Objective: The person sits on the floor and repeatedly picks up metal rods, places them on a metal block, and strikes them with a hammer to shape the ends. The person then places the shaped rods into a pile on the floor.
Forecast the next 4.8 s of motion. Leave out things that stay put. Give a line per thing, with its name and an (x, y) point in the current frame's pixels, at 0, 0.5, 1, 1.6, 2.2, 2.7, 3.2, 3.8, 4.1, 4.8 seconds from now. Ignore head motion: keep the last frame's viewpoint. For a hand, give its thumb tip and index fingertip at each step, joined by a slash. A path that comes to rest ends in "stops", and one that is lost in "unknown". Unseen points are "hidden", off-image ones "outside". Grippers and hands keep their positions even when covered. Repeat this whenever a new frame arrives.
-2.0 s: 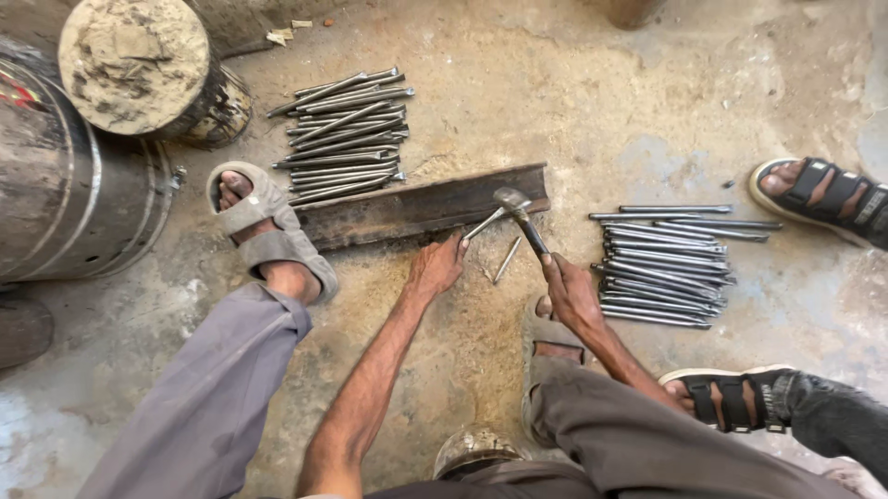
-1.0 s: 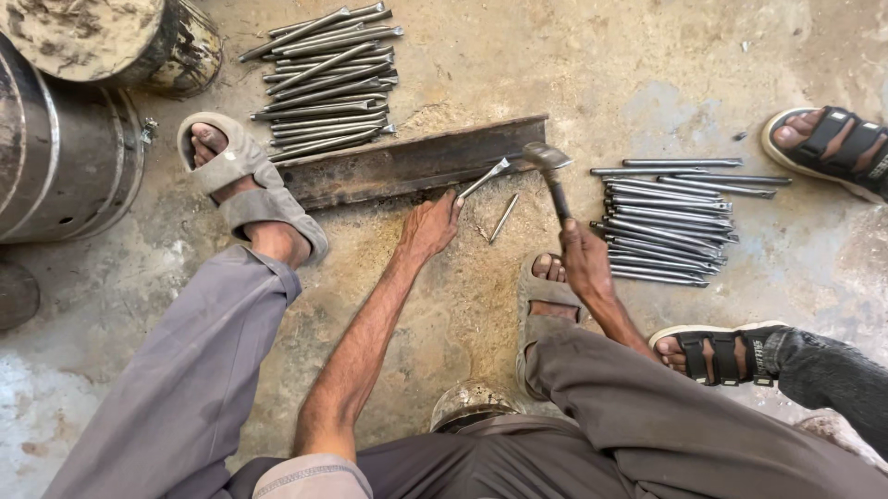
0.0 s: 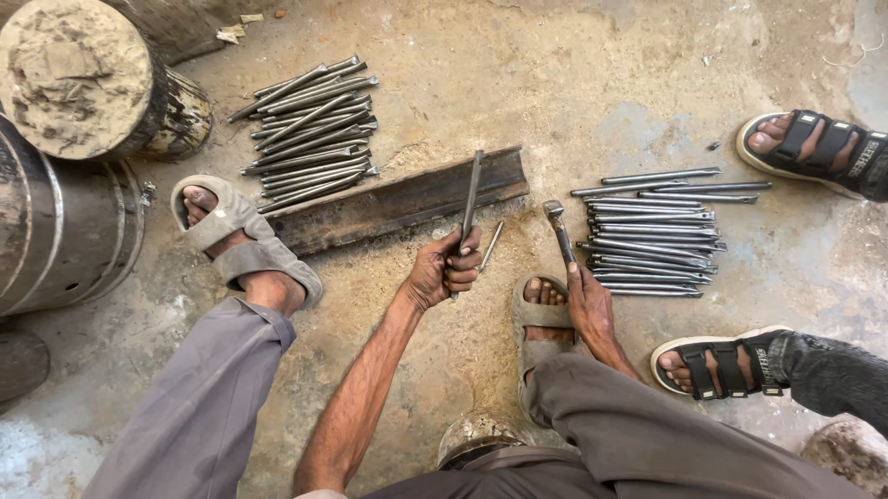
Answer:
short metal punch: (491, 245) (491, 245) (491, 245) (491, 245) (491, 245) (491, 245) (491, 245) (501, 244) (476, 185) (483, 173)
steel rod with flattened end: (470, 205) (637, 204) hidden hidden hidden hidden hidden hidden hidden hidden
steel rod with flattened end: hidden hidden hidden hidden (464, 185) (453, 192) (448, 193) (445, 202) stops
left hand: (455, 224)/(458, 252) (639, 225)/(641, 205) (318, 131)/(297, 91) (298, 134)/(294, 110) (432, 196)/(445, 181) (424, 197)/(431, 184) (451, 202)/(442, 190) (500, 261)/(493, 254) (483, 195)/(485, 185) (486, 182)/(467, 144)
right hand: (573, 267)/(572, 269) (568, 277)/(573, 278) (559, 274)/(564, 282) (566, 283)/(568, 274) (564, 268)/(568, 271) (560, 271)/(564, 261) (565, 264)/(569, 270) (563, 286)/(568, 290) (565, 268)/(570, 282) (564, 272)/(568, 287)

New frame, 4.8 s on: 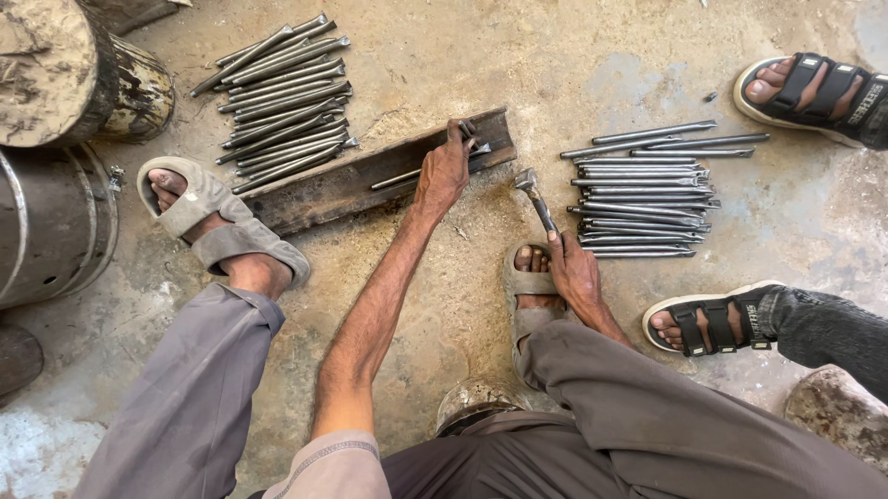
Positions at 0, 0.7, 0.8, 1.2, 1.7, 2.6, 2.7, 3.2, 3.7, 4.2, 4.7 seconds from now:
hammer: (541, 209) (540, 210) (541, 210) (543, 209) (543, 206) (547, 149) (547, 146) (540, 135) (586, 116) (529, 152) (523, 154)
short metal punch: (465, 136) (469, 135) (469, 135) (471, 135) (470, 132) (477, 132) stops
left hand: (470, 145)/(447, 105) (473, 143)/(450, 104) (473, 144)/(451, 105) (471, 145)/(454, 104) (470, 141)/(453, 119) (466, 150)/(469, 104) (467, 152)/(474, 113) (468, 152)/(474, 110) (468, 152)/(473, 112) (464, 148)/(474, 108) (466, 141)/(477, 105)
right hand: (554, 235)/(559, 249) (553, 236)/(559, 251) (554, 235)/(559, 250) (554, 235)/(560, 250) (555, 233)/(559, 237) (565, 179)/(562, 206) (566, 175)/(567, 205) (570, 170)/(570, 202) (591, 171)/(575, 175) (548, 181)/(557, 199) (549, 185)/(548, 185)

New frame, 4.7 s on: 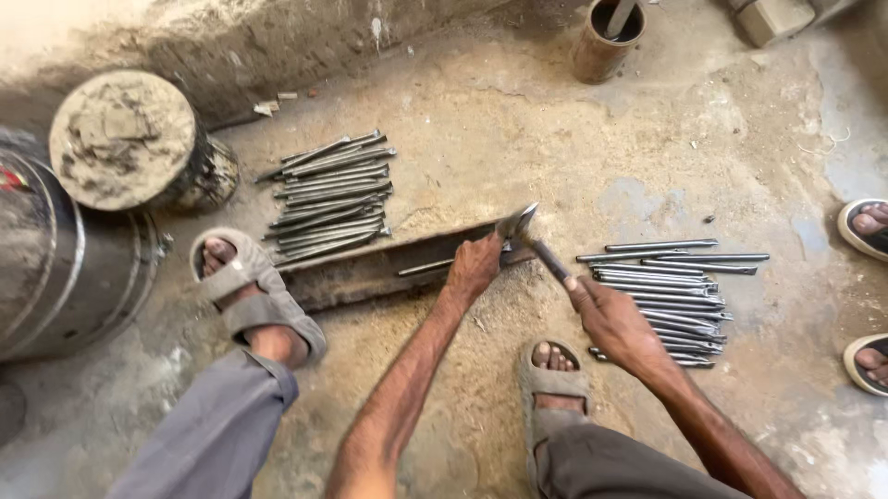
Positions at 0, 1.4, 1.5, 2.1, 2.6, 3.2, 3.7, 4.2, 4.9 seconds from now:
hammer: (547, 256) (587, 291) (585, 294) (565, 292) (583, 280) (547, 280) (596, 287) (584, 312) (546, 292)
short metal punch: (501, 238) (490, 236) (491, 234) (503, 255) (503, 248) (507, 252) (505, 251) (517, 295) (517, 295)
steel rod with flattened end: (452, 262) (452, 262) (452, 262) (452, 262) (452, 262) (452, 262) (452, 262) (457, 262) (480, 280)
left hand: (490, 242)/(503, 212) (491, 243)/(479, 222) (493, 241)/(481, 223) (490, 260)/(498, 246) (488, 262)/(500, 242) (495, 256)/(506, 242) (497, 263)/(502, 251) (448, 273)/(435, 251) (458, 296)/(457, 302)
right hand: (572, 286)/(570, 286) (607, 322)/(598, 353) (602, 324)/(594, 354) (587, 328)/(581, 352) (591, 320)/(577, 327) (566, 310)/(573, 317) (614, 322)/(591, 329) (600, 344)/(587, 372) (564, 321)/(565, 335)

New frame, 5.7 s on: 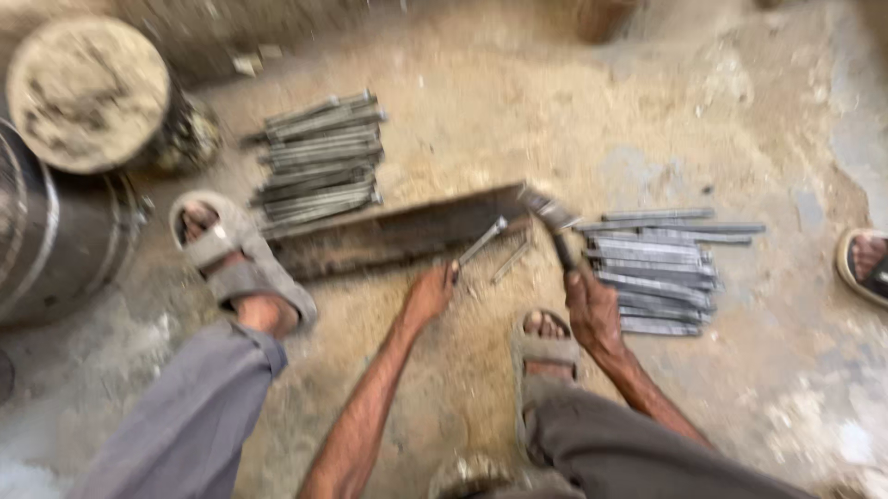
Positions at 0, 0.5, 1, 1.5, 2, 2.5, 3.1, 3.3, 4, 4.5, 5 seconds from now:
hammer: (562, 247) (562, 269) (550, 255) (584, 264) (546, 270) (532, 260) (551, 280) (551, 282) (560, 295) stops
steel rod with flattened end: (476, 248) (477, 248) (471, 250) (472, 252) (473, 250) (471, 252) (633, 269) hidden hidden hidden hidden
steel rod with flattened end: hidden hidden hidden hidden hidden hidden hidden hidden hidden (366, 164) (473, 227)
left hand: (453, 264)/(448, 278) (453, 269)/(448, 280) (457, 279)/(447, 261) (458, 280)/(451, 275) (460, 276)/(452, 270) (460, 277)/(451, 275) (607, 284)/(605, 263) (617, 277)/(620, 249) (317, 172)/(320, 150) (347, 165)/(357, 147) (456, 232)/(462, 221)
right hand: (573, 277)/(563, 275) (567, 284)/(559, 280) (564, 285)/(561, 303) (588, 288)/(567, 293) (560, 282)/(553, 287) (552, 287)/(550, 297) (569, 331)/(584, 318) stops

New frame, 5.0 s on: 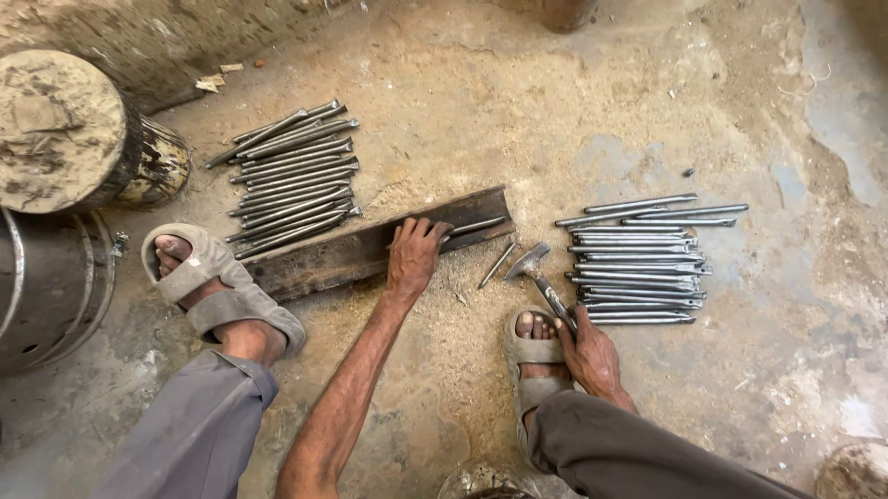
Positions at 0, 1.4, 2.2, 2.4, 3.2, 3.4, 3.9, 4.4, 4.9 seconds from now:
short metal punch: (497, 263) (497, 263) (497, 263) (497, 263) (506, 291) (479, 241) (480, 220) stops
left hand: (439, 238)/(445, 226) (439, 242)/(438, 230) (439, 240)/(437, 231) (442, 238)/(439, 227) (507, 299)/(506, 294) (488, 250)/(488, 243) (478, 226)/(476, 207) stops

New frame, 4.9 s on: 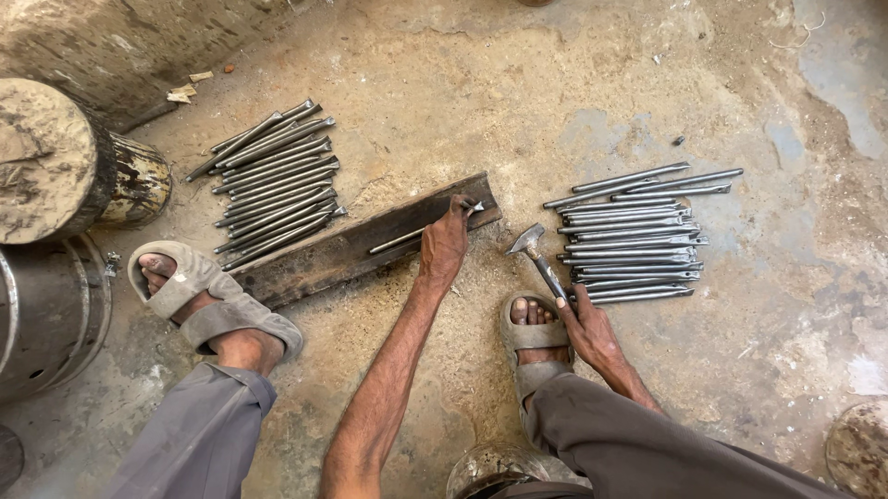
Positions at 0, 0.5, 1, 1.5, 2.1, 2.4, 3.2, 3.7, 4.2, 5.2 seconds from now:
hammer: (545, 272) (546, 272) (554, 262) (563, 224) (528, 219) (556, 221) (556, 216) (526, 215) (583, 260) (546, 245)
short metal punch: (466, 205) (465, 204) (474, 202) (477, 199) (474, 200) (478, 198) (480, 193) (476, 201) (426, 208) (474, 207)
left hand: (462, 212)/(464, 196) (463, 212)/(462, 193) (468, 213)/(470, 186) (470, 211)/(469, 181) (468, 208)/(474, 169) (469, 213)/(474, 181) (467, 212)/(471, 181) (468, 211)/(473, 178) (436, 214)/(432, 208) (462, 217)/(469, 201)
right hand: (561, 301)/(570, 291) (561, 302)/(569, 298) (562, 293)/(561, 299) (576, 258)/(569, 271) (552, 254)/(559, 251) (562, 249)/(570, 236) (569, 250)/(572, 237) (543, 245)/(549, 269) (598, 295)/(584, 318) (566, 283)/(563, 290)

